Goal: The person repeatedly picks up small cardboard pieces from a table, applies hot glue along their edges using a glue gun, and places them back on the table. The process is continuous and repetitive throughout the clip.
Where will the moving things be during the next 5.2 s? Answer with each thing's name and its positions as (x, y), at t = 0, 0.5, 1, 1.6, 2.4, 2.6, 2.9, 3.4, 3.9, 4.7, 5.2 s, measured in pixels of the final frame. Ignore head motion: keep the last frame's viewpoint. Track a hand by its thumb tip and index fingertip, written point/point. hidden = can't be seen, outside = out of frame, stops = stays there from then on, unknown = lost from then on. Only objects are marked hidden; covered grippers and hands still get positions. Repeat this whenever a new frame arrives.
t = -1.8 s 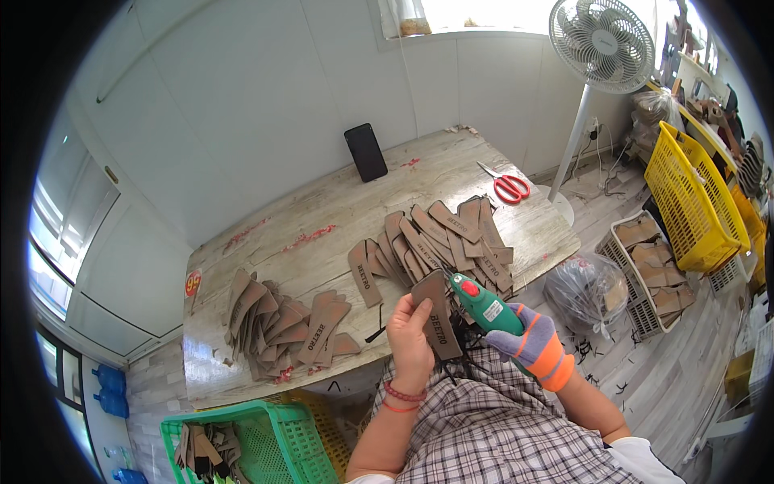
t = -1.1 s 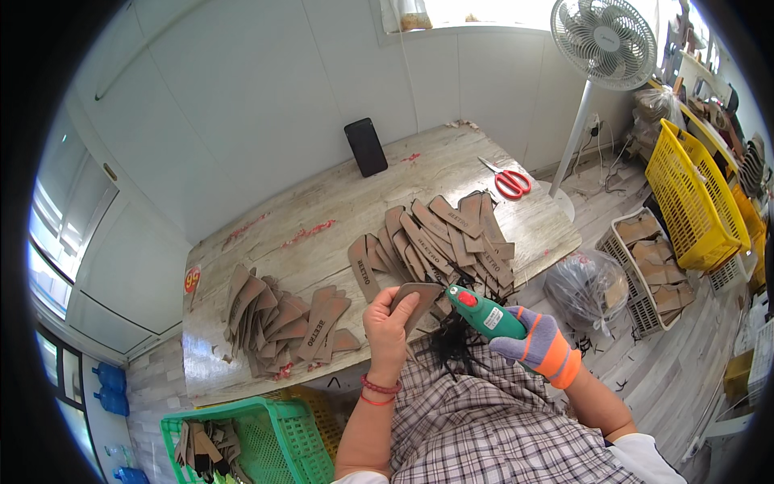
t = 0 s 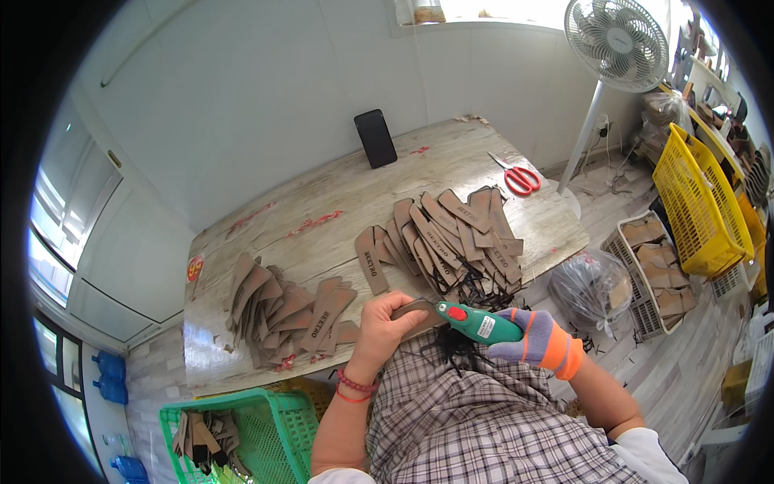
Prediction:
green electric trimmer: (479, 324) (484, 320) (477, 303) (494, 296) (497, 312) (495, 320) (490, 328) (471, 324) (497, 315) (476, 305) (482, 307)
brown printed cardboard piece: (416, 317) (328, 314) (328, 314) (328, 314) (328, 314) (328, 314) (328, 314) (328, 314) hidden hidden hidden
brown printed cardboard piece: (370, 260) (372, 264) (400, 273) (457, 283) (424, 296) (417, 298) (418, 310) (401, 316) (336, 309) stops
brown printed cardboard piece: hidden hidden hidden hidden hidden hidden hidden hidden (414, 262) (400, 273) (427, 280)
left hand: (423, 314)/(421, 312) (360, 250)/(346, 250) (384, 254)/(385, 253) (445, 278)/(443, 279) (417, 289)/(421, 285) (411, 293)/(413, 293) (412, 307)/(409, 304) (393, 313)/(389, 312) (397, 241)/(398, 249) (389, 272)/(388, 269) (412, 275)/(412, 275)
right hand: (488, 354)/(491, 325) (490, 347)/(495, 326) (478, 333)/(487, 312) (492, 328)/(500, 307) (499, 343)/(503, 316) (501, 351)/(503, 320) (499, 360)/(502, 325) (480, 356)/(484, 325) (499, 342)/(503, 323) (477, 333)/(487, 316) (480, 337)/(491, 311)

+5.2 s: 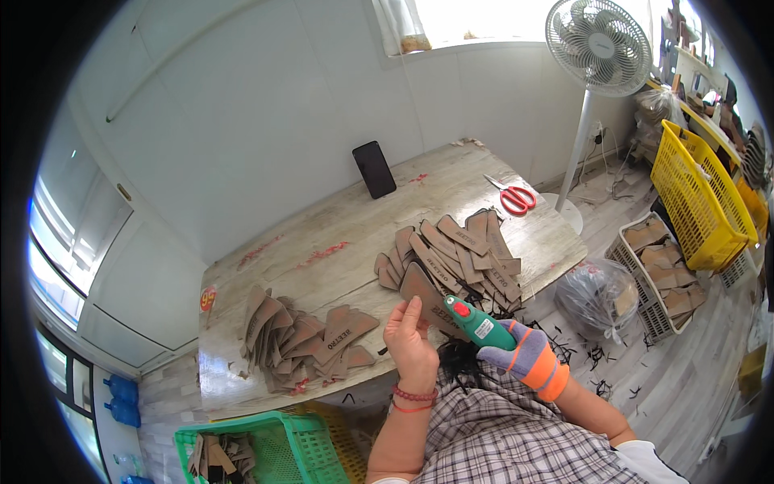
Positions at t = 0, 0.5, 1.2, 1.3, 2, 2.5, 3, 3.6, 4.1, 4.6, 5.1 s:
green electric trimmer: (480, 327) (491, 317) (495, 324) (495, 324) (492, 341) (488, 347) (479, 349) (490, 336) (474, 324) (488, 320) (498, 308)
brown printed cardboard piece: (429, 304) (456, 317) (430, 327) (428, 325) (411, 325) (412, 332) (417, 344) (326, 340) stops
brown printed cardboard piece: hidden hidden hidden hidden hidden hidden hidden (425, 285) (408, 301) (440, 304) (465, 313)
left hand: (413, 300)/(413, 300) (446, 315)/(448, 313) (420, 312)/(423, 308) (418, 313)/(421, 309) (404, 321)/(402, 319) (405, 330)/(400, 327) (416, 342)/(412, 336) (406, 267)/(403, 275) (390, 292)/(389, 290) (421, 293)/(418, 291) (444, 303)/(441, 300)
right hand: (479, 355)/(490, 330) (491, 348)/(499, 324) (496, 355)/(502, 326) (496, 356)/(502, 327) (499, 373)/(502, 338) (496, 379)/(498, 343) (487, 379)/(488, 345) (494, 361)/(499, 343) (475, 353)/(487, 332) (487, 351)/(496, 328) (498, 339)/(505, 322)

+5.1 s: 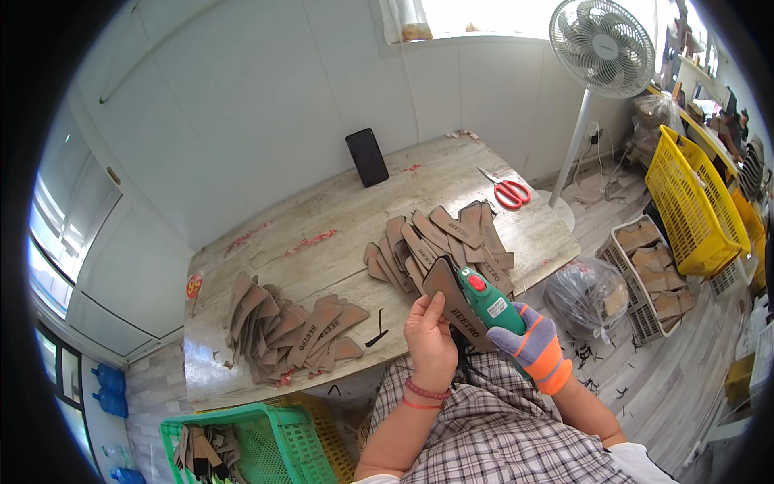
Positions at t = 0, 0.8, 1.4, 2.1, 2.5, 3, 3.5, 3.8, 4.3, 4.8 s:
green electric trimmer: (490, 302) (490, 309) (494, 320) (491, 337) (486, 344) (475, 337) (464, 344) (466, 343) (475, 341) (473, 342)
brown printed cardboard piece: (456, 306) (453, 300) (427, 316) (412, 319) (414, 330) (402, 339) (381, 328) (397, 327) (385, 300) (388, 299)
left hand: (434, 295)/(432, 293) (444, 297)/(442, 298) (419, 306)/(420, 300) (405, 314)/(404, 311) (411, 327)/(407, 325) (399, 333)/(395, 333) (376, 322)/(373, 324) (394, 321)/(393, 321) (361, 315)/(362, 316) (414, 321)/(409, 312)
right hand: (490, 334)/(497, 317) (488, 342)/(498, 318) (494, 353)/(501, 324) (497, 369)/(499, 334) (494, 375)/(496, 339) (486, 367)/(487, 340) (471, 373)/(478, 342) (472, 374)/(479, 342) (477, 370)/(486, 344) (473, 374)/(487, 347)

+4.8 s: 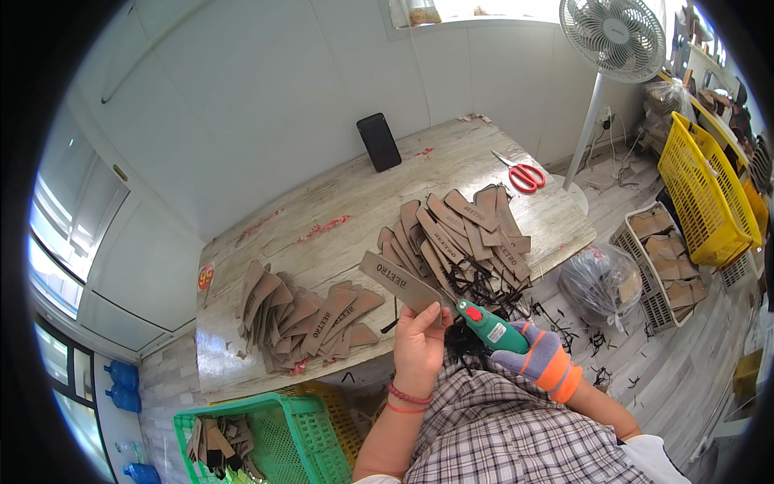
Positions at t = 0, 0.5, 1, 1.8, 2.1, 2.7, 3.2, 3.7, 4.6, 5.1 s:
green electric trimmer: (491, 328) (490, 327) (490, 330) (488, 319) (498, 317) (487, 313) (500, 306) (505, 306) (504, 328) (501, 335)
brown printed cardboard piece: (405, 284) (407, 290) (396, 304) (381, 310) (352, 298) stops
brown printed cardboard piece: hidden hidden (438, 270) (438, 270) (440, 275) (434, 293) (458, 291) (457, 317) (429, 309) (432, 319)
left hand: (431, 306)/(426, 297) (443, 307)/(434, 297) (429, 299)/(424, 296) (406, 302)/(407, 301) (417, 257)/(415, 265) (411, 278)/(414, 278) (447, 284)/(447, 286) (446, 297)/(450, 294) (429, 302)/(429, 302) (432, 315)/(430, 313)
right hand: (491, 361)/(505, 332) (489, 360)/(502, 331) (489, 361)/(502, 332) (489, 351)/(498, 327) (500, 345)/(509, 328) (488, 342)/(499, 324) (499, 336)/(509, 316) (505, 338)/(513, 317) (509, 357)/(515, 332) (507, 363)/(511, 337)

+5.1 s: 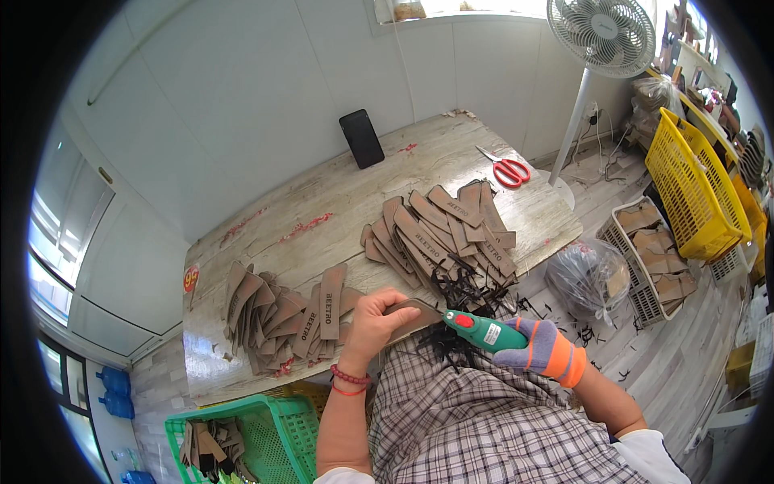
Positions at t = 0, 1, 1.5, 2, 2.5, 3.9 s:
green electric trimmer: (486, 332) (490, 318) (489, 293) (490, 296) (495, 290) (497, 312)
brown printed cardboard piece: (415, 317) (320, 324) stops
brown printed cardboard piece: hidden (419, 237) (421, 269) (444, 275) (463, 301) (420, 295)
left hand: (416, 313)/(414, 311) (405, 228)/(391, 220) (399, 245)/(396, 244) (427, 261)/(421, 264) (442, 280)/(441, 276) (414, 285)/(414, 286)
right hand: (493, 361)/(497, 334) (494, 344)/(497, 330) (487, 326)/(498, 303) (487, 329)/(498, 307) (495, 323)/(503, 301) (502, 345)/(506, 315)

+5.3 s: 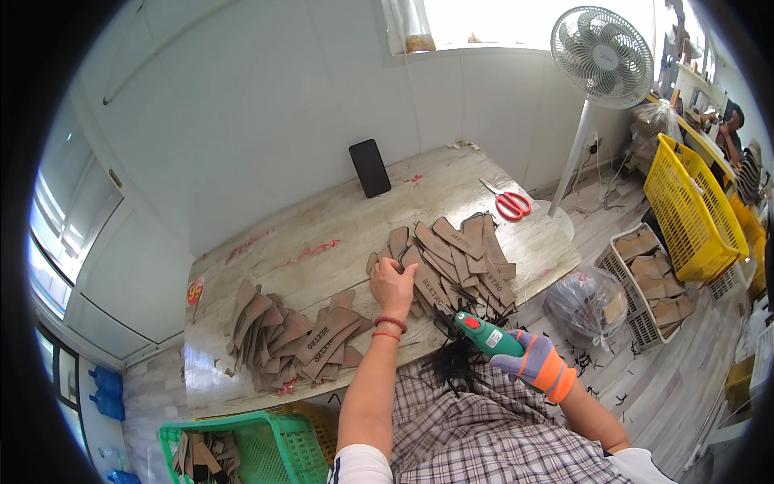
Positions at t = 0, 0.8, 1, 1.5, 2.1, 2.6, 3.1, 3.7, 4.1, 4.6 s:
green electric trimmer: (490, 338) (486, 322) (489, 321) (496, 321) (494, 331) (493, 344) (487, 347) (489, 334) (480, 345) (476, 343)
brown printed cardboard piece: (427, 280) (451, 301) (456, 303) (458, 333) (430, 326) (424, 330) (432, 345) (367, 302) (387, 309) (406, 315)
left hand: (410, 266)/(395, 269) (426, 287)/(424, 290) (437, 294)/(435, 297) (439, 309)/(441, 306) (420, 310)/(422, 308) (418, 321)/(413, 321) (433, 333)/(428, 332) (370, 325)/(373, 323) (417, 322)/(414, 316) (427, 326)/(424, 320)
right hand: (493, 364)/(498, 346) (486, 351)/(495, 333) (488, 349)/(496, 332) (494, 352)/(501, 330) (496, 363)/(501, 338) (501, 373)/(503, 340) (495, 376)/(499, 343) (492, 362)/(497, 342) (482, 372)/(490, 351) (478, 370)/(488, 348)

